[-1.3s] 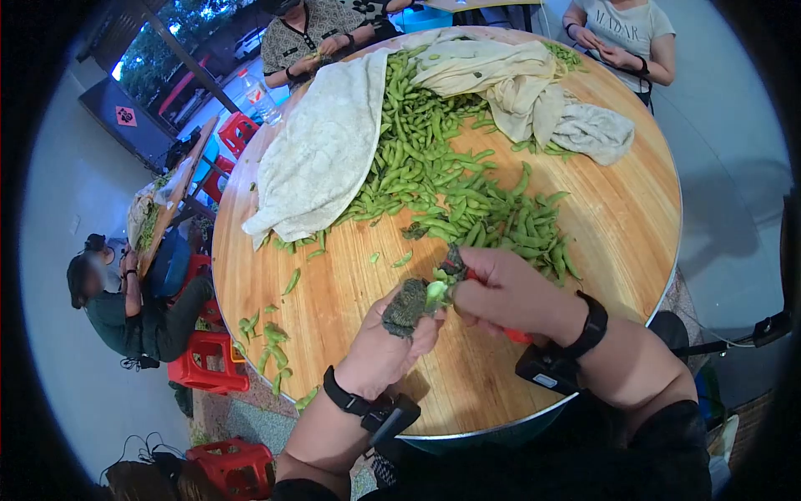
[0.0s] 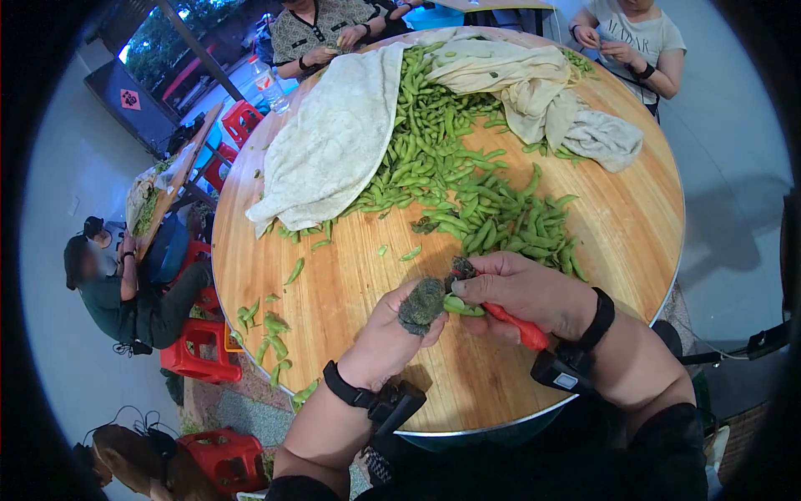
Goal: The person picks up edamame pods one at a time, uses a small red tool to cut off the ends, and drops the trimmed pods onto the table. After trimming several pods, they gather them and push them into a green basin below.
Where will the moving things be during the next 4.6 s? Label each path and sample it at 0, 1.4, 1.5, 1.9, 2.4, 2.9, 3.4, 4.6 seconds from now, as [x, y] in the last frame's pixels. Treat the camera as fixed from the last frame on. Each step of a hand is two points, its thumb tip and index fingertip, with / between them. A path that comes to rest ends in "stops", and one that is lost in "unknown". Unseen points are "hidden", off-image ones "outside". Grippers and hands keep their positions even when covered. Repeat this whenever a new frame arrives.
small red cutting tool: [507, 318] [518, 327] [521, 327] [491, 308] [512, 333] [512, 328] hidden hidden
green edamame pod: [462, 306] [386, 306] stops
green edamame pod: hidden [476, 308] [481, 312] [465, 300] [465, 309] [452, 292] [433, 293] [441, 300]
left hand: [437, 295]/[443, 300] [459, 321]/[464, 321] [463, 325]/[465, 319] [451, 303]/[462, 304] [464, 317]/[458, 312] [449, 314]/[454, 308] [453, 304]/[454, 298] [457, 313]/[447, 308]
right hand: [458, 283]/[460, 305] [471, 299]/[470, 308] [474, 298]/[471, 311] [465, 297]/[471, 287] [461, 299]/[468, 311] [460, 288]/[464, 291] [463, 299]/[477, 286] [464, 294]/[478, 280]

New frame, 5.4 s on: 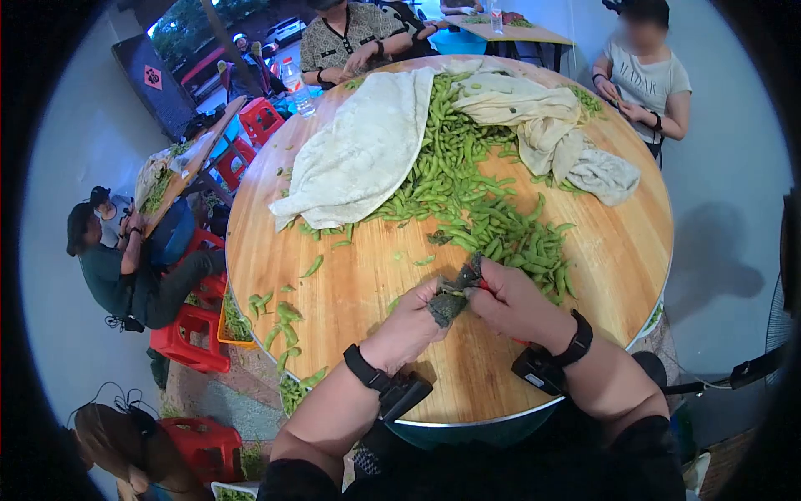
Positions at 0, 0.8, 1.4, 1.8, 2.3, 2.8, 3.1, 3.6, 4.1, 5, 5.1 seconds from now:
small red cutting tool: [494, 298] [423, 265] [421, 290] [419, 307] hidden hidden hidden [586, 283] [566, 265] [542, 253] [539, 291]
bunch of empty edamame shells: hidden [371, 336] [371, 336] [371, 336] [371, 336] [287, 334] hidden hidden hidden hidden hidden
heap of edamame pods: [513, 240] [513, 240] [513, 240] [513, 240] [513, 240] [513, 240] [513, 240] [530, 269] [446, 304] [460, 276] [455, 281]
left hand: [458, 293]/[457, 300] [440, 390]/[449, 377] [458, 398]/[458, 375] [454, 409]/[459, 394] [425, 470]/[424, 456] [356, 349]/[343, 318] [246, 357]/[234, 335] [450, 455]/[464, 440] [460, 465]/[461, 454] [462, 339]/[465, 322] [441, 334]/[439, 325]
right hand: [468, 294]/[476, 291] [414, 267]/[419, 260] [392, 245]/[396, 241] [415, 321]/[400, 311] [496, 456]/[496, 449] [534, 459]/[548, 448] [607, 373]/[613, 368] [581, 286]/[590, 274] [554, 269]/[555, 262] [529, 263]/[540, 255] [529, 302]/[539, 289]

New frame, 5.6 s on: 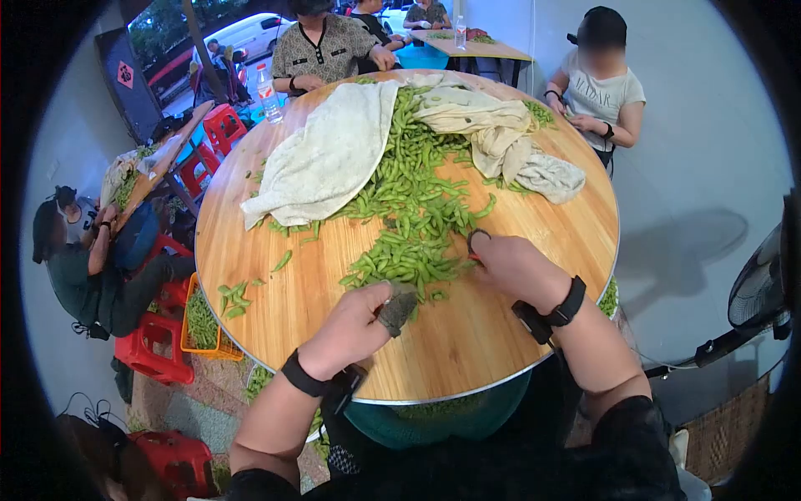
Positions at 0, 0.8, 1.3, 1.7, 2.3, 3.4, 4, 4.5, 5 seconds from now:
small red cutting tool: [476, 257] [456, 242] [447, 264] [448, 266] [482, 293] [450, 268] [447, 278] [478, 301] [450, 275]
heap of edamame pods: [407, 254] [391, 259] stops
green edamame pod: hidden [411, 263] [418, 281] [421, 286] [422, 279] [420, 284] [422, 296] [421, 294] [413, 280]
left hand: [408, 315]/[404, 297] [421, 282]/[428, 276] [417, 302]/[421, 297] [412, 309]/[413, 301] [435, 303]/[438, 288] [426, 289]/[423, 284] [428, 280]/[437, 292] [430, 291]/[440, 290] [417, 275]/[418, 272]
right hand: [478, 267]/[484, 253] [450, 247]/[453, 255] [447, 271]/[439, 265] [445, 272]/[441, 271] [457, 267]/[442, 269] [443, 275]/[453, 265] [445, 281]/[453, 285] [441, 285]/[446, 293] [436, 284]/[448, 264]

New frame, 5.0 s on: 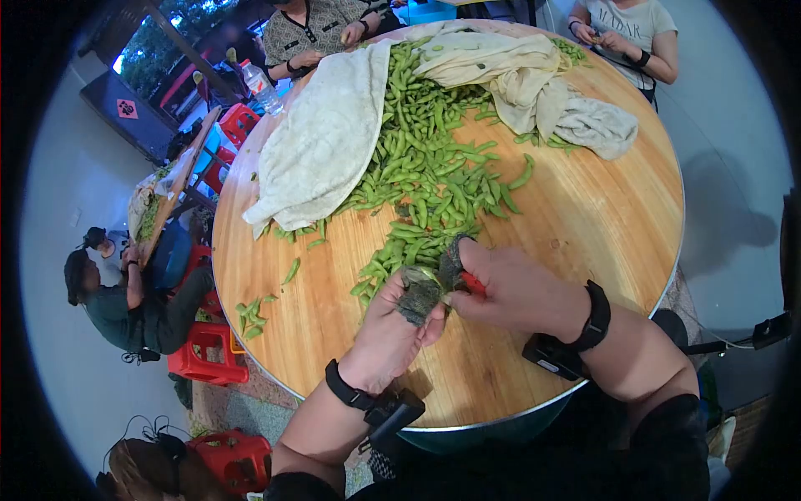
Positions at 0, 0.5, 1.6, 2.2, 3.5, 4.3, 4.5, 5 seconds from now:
small red cutting tool: [474, 284] [496, 306] [466, 295] hidden [494, 321] [455, 336] [454, 342] [494, 372]
green edamame pod: [436, 283] [438, 295] [429, 286] [304, 388] stops
green edamame pod: hidden hidden hidden hidden [426, 323] [430, 337] [430, 342] [434, 342]
left hand: [432, 287]/[433, 283] [430, 285]/[442, 272] [442, 298]/[446, 272] [459, 427]/[477, 404] [434, 356]/[435, 354] [427, 372]/[423, 369] [426, 378]/[422, 372] [440, 393]/[442, 376]
right hand: [455, 299]/[472, 269] [454, 293]/[448, 286] [459, 303]/[457, 276] [436, 320]/[446, 308] [464, 300]/[451, 292] [459, 349]/[460, 337] [456, 353]/[459, 344] [453, 362]/[444, 361]

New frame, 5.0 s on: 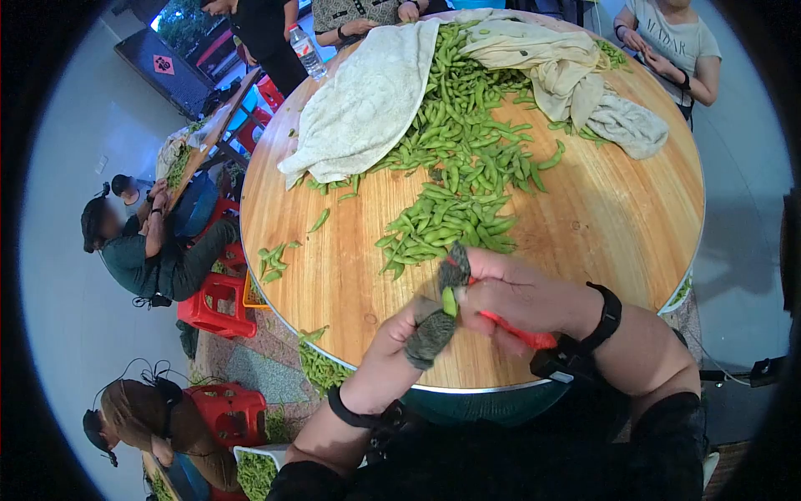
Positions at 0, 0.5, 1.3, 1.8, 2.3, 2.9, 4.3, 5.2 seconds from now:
small red cutting tool: [506, 324] [493, 309] [476, 290] [432, 319] [446, 304] [463, 285] [462, 331] [453, 299]
green edamame pod: [449, 302] [458, 324] [447, 290] [432, 318] [318, 223] stops
green edamame pod: hidden hidden hidden hidden hidden [430, 267] [422, 317] [446, 327]
left hand: [450, 342]/[454, 327] [453, 327]/[453, 327] [447, 308]/[458, 300] [419, 331]/[423, 333] [366, 315]/[377, 315] [375, 306]/[395, 300] [404, 343]/[427, 341] [425, 326]/[439, 323]
right hand: [468, 307]/[460, 308] [460, 313]/[467, 307] [465, 297]/[477, 286] [419, 334]/[435, 320] [380, 257]/[380, 245] [412, 248]/[407, 231] [433, 319]/[423, 322] [441, 316]/[441, 314]

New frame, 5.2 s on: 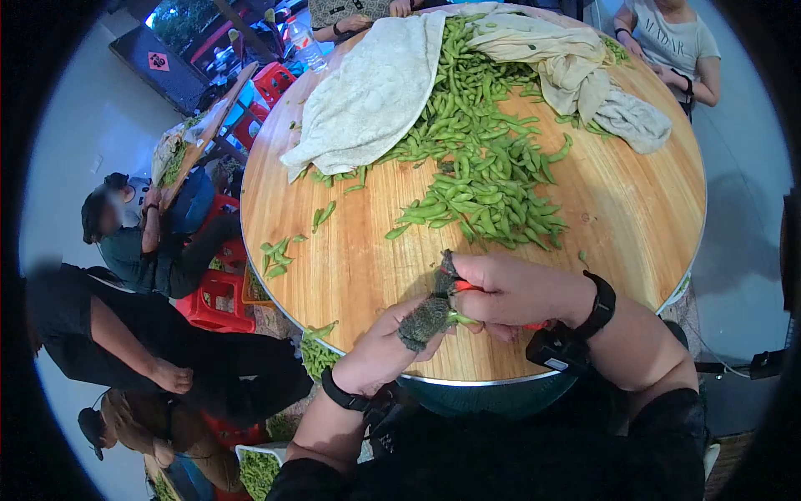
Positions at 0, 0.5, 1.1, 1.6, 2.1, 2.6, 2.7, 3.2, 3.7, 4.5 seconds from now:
small red cutting tool: [473, 291] [473, 286] [478, 263] [473, 340] [372, 248] [449, 241] [459, 249] [436, 289] [449, 317] [446, 301]
green edamame pod: [461, 319] [466, 318] [444, 288] [463, 353] [328, 267] stops
green edamame pod: hidden hidden hidden hidden hidden [422, 262] [422, 266] [430, 298] [437, 328] [420, 308]
left hand: [443, 319]/[456, 316] [452, 315]/[462, 309] [428, 306]/[439, 302] [445, 373]/[470, 353] [450, 390]/[467, 373] [451, 403]/[471, 384] [451, 425]/[464, 411] [432, 318]/[444, 320] [433, 350]/[425, 348] [419, 328]/[421, 312]
right hand: [462, 308]/[461, 306] [466, 305]/[459, 298] [470, 271]/[464, 254] [448, 368]/[440, 335] [367, 264]/[374, 242] [433, 260]/[432, 241] [435, 260]/[438, 250] [457, 310]/[452, 288] [452, 324]/[455, 302] [438, 312]/[450, 295]

